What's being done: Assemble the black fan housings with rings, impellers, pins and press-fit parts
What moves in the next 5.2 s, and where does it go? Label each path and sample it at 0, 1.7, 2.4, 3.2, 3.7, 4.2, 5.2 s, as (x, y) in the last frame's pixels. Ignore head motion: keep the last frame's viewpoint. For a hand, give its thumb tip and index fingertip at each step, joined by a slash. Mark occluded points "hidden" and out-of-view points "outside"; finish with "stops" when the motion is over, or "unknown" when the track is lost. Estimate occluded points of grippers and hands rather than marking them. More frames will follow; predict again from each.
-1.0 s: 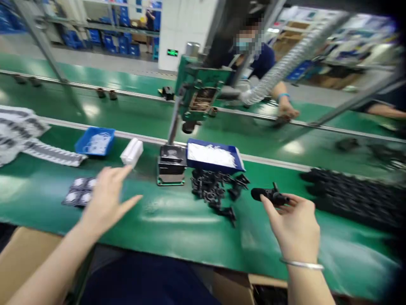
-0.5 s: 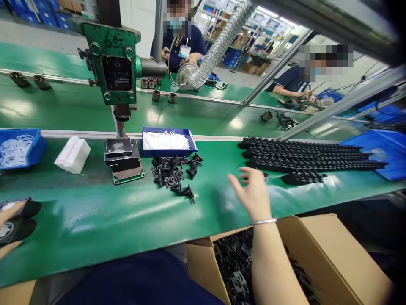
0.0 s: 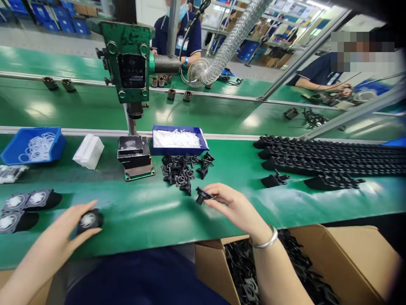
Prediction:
black plastic cover with nozzle: (203, 196) (148, 204) stops
right hand: (205, 200)/(203, 198) (142, 210)/(144, 184) (143, 208)/(142, 187) (143, 208)/(142, 188) (145, 208)/(142, 190) (145, 209)/(141, 192) (144, 208)/(142, 197)

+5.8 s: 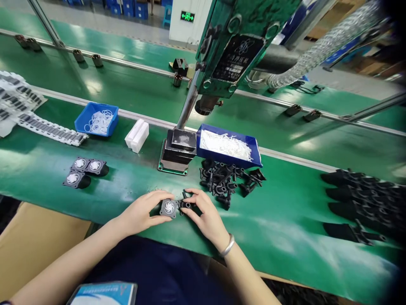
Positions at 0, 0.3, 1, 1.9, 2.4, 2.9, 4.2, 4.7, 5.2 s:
black fan housing with white impeller: (169, 208) (172, 214) (165, 212) (178, 137) (181, 129) (182, 131) (404, 245) outside hidden
black plastic cover with nozzle: (187, 203) (191, 206) (173, 213) (184, 129) (188, 121) (190, 123) outside outside hidden
left hand: (169, 218)/(174, 198) (173, 225)/(174, 200) (171, 221)/(173, 198) (190, 142)/(186, 126) (196, 135)/(190, 121) (197, 138)/(191, 123) unknown
right hand: (183, 208)/(184, 203) (189, 209)/(193, 205) (169, 218)/(173, 211) unknown

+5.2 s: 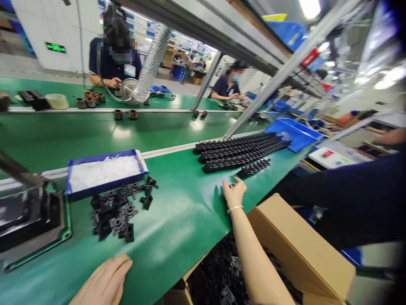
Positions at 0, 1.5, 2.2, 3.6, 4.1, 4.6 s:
black fan housing with white impeller: hidden outside outside (24, 199) (39, 192) (38, 193)
black plastic cover with nozzle: hidden (117, 255) (102, 294) (57, 178) (63, 176) (59, 178)
metal press lever with red knob: hidden hidden hidden outside (111, 63) outside
left hand: (119, 282)/(131, 265) outside/(30, 304) outside outside outside outside
right hand: (223, 176)/(230, 174) outside/(63, 304) outside unknown

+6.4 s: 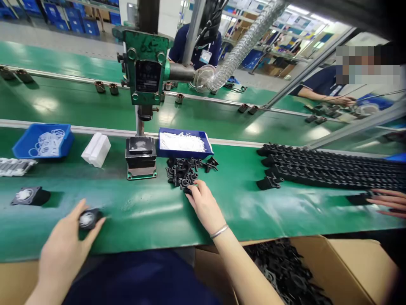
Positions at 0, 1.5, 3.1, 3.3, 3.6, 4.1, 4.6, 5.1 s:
black fan housing with white impeller: hidden (139, 213) (133, 136) (134, 136) (144, 148) (212, 179) (269, 180) (320, 191)
black plastic cover with nozzle: (189, 189) (146, 212) (140, 131) (142, 131) (149, 143) (216, 179) (276, 179) (330, 190)
metal press lever with red knob: (195, 27) hidden (288, 3) outside outside stops
right hand: (190, 194)/(187, 189) (142, 220)/(145, 211) unknown

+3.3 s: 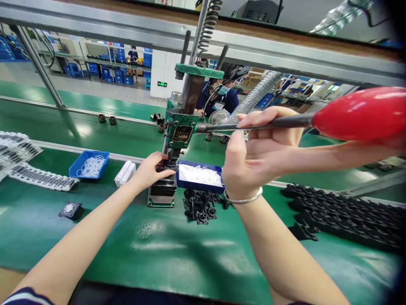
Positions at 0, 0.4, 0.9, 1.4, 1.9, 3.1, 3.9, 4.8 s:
black fan housing with white impeller: (165, 168) (173, 178) (232, 216) (301, 229) (378, 255) hidden hidden hidden
black fan housing with white impeller: (72, 210) (72, 210) hidden hidden hidden (74, 212) (162, 237) (156, 237)
black plastic cover with nozzle: (170, 164) (177, 174) (237, 217) (309, 229) (392, 256) hidden hidden hidden
black plastic cover with nozzle: hidden hidden hidden hidden hidden (241, 204) (175, 233) (161, 235)
metal press lever with red knob: (264, 96) (232, 72) stops
left hand: (175, 171)/(169, 162) (180, 185)/(176, 172) (216, 231)/(221, 212) (216, 252)/(224, 239) (218, 257)/(225, 248) (81, 214)/(82, 198) (165, 247)/(163, 219) (162, 246)/(164, 222)

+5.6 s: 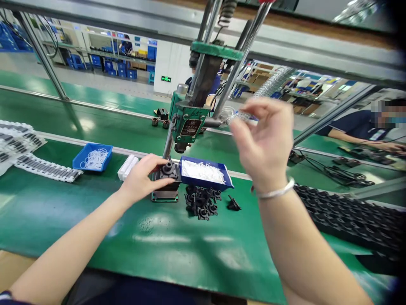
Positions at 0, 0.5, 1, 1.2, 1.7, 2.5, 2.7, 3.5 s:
black fan housing with white impeller: (165, 173) (169, 162) (170, 161) (172, 165) (210, 195) (382, 258) (387, 258) hidden
black plastic cover with nozzle: (168, 168) (174, 158) (175, 157) (177, 161) (216, 197) (398, 260) (403, 260) hidden
metal press lever with red knob: (241, 55) (269, 76) (301, 100) (275, 54) stops
left hand: (171, 180)/(169, 166) (178, 167)/(174, 157) (179, 167)/(174, 156) (180, 171)/(176, 160) (210, 201)/(215, 183) (221, 250)/(236, 241) (220, 251)/(235, 241) (213, 252)/(227, 247)

